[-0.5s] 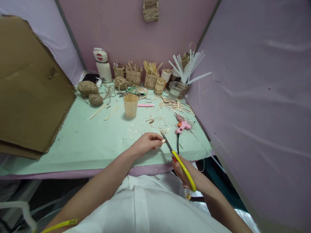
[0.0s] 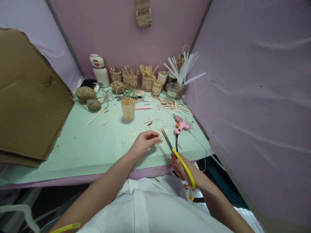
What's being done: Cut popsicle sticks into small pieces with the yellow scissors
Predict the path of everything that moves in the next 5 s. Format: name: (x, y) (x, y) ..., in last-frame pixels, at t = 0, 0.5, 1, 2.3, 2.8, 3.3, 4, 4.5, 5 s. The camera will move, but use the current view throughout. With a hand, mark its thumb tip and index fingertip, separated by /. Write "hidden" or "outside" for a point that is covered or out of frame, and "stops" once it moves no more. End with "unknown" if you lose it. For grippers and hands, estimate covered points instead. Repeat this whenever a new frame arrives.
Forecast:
yellow-handled scissors: hidden (175, 153) (174, 155) (174, 157) (178, 159) (181, 155) (183, 132) (179, 135) (171, 154)
short popsicle stick piece: (159, 137) (159, 136) (160, 138) (161, 140) (162, 143) (163, 142) (161, 146) (162, 140) (160, 137)
left hand: (162, 138)/(161, 137) (163, 138)/(161, 138) (164, 140)/(161, 139) (164, 143)/(162, 142) (164, 145)/(164, 145) (164, 144)/(164, 144) (164, 143)/(165, 144) (164, 141)/(163, 143) (163, 140)/(161, 141)

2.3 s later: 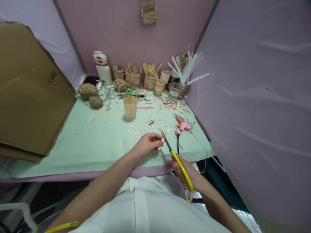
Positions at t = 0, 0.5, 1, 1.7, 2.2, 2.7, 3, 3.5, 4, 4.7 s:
yellow-handled scissors: (175, 157) (179, 160) (182, 155) (186, 132) (181, 135) (173, 153) stops
right hand: (171, 160)/(174, 168) (174, 165)/(178, 171) (178, 160)/(180, 166) (167, 140)/(170, 139) (169, 142)/(175, 142) (165, 160)/(170, 162) (165, 160)/(168, 164) (163, 160)/(167, 163) (163, 158)/(168, 165) (164, 161)/(169, 165)

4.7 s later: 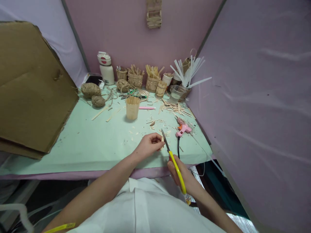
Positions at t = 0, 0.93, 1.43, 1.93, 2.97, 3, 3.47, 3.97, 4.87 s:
yellow-handled scissors: (173, 157) (179, 158) (177, 159) (176, 159) (176, 159) (176, 159) (176, 159) (176, 159) (178, 161)
right hand: (165, 162)/(169, 166) (174, 162)/(174, 167) stops

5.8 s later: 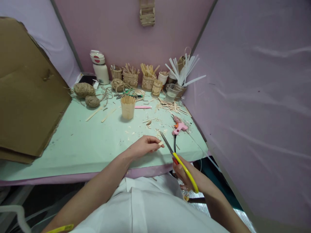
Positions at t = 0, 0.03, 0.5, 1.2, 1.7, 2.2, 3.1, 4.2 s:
yellow-handled scissors: (177, 157) (178, 157) (176, 160) (177, 161) (177, 152) (171, 148) (145, 151) (138, 149)
short popsicle stick piece: (160, 143) (161, 143) (161, 144) (161, 146) (156, 133) (147, 131) (120, 134) (124, 137)
left hand: (162, 146)/(163, 148) (162, 146)/(163, 148) (163, 147)/(163, 148) (163, 148)/(164, 150) (159, 135)/(160, 134) (148, 133)/(147, 135) (124, 134)/(124, 136) (128, 136)/(127, 140)

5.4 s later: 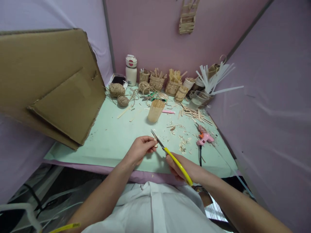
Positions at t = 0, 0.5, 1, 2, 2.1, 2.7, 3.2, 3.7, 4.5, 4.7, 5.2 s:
yellow-handled scissors: (170, 154) (178, 152) (186, 150) (183, 122) (184, 122) (187, 121) (193, 123) (190, 123) (189, 123) (189, 123) (230, 134)
short popsicle stick piece: (155, 142) (155, 142) (168, 156) hidden hidden hidden hidden (154, 130) (151, 127) stops
left hand: (160, 141)/(157, 144) (159, 141)/(156, 144) (169, 159)/(168, 156) (154, 128)/(156, 131) (153, 128)/(155, 131) (159, 122)/(160, 124) (162, 133)/(163, 126) (153, 129)/(152, 130) (150, 125)/(148, 123) (146, 117)/(146, 119) (156, 122)/(160, 120)

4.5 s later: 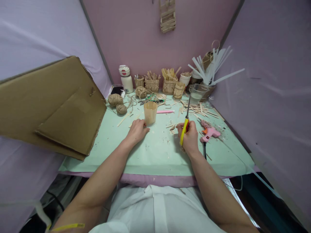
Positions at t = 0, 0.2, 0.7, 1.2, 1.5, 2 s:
yellow-handled scissors: (186, 121) (186, 121) (228, 127) (256, 124) (252, 125) (205, 122)
left hand: (149, 128)/(147, 127) (143, 121)/(144, 123) (152, 125)/(156, 122) (183, 128)/(187, 129) (190, 128)/(189, 130) (178, 135)/(179, 136)
right hand: (178, 125)/(182, 126) (178, 125)/(183, 127) (203, 121)/(203, 131) (220, 121)/(220, 131) (217, 122)/(218, 131) (189, 126)/(196, 129)

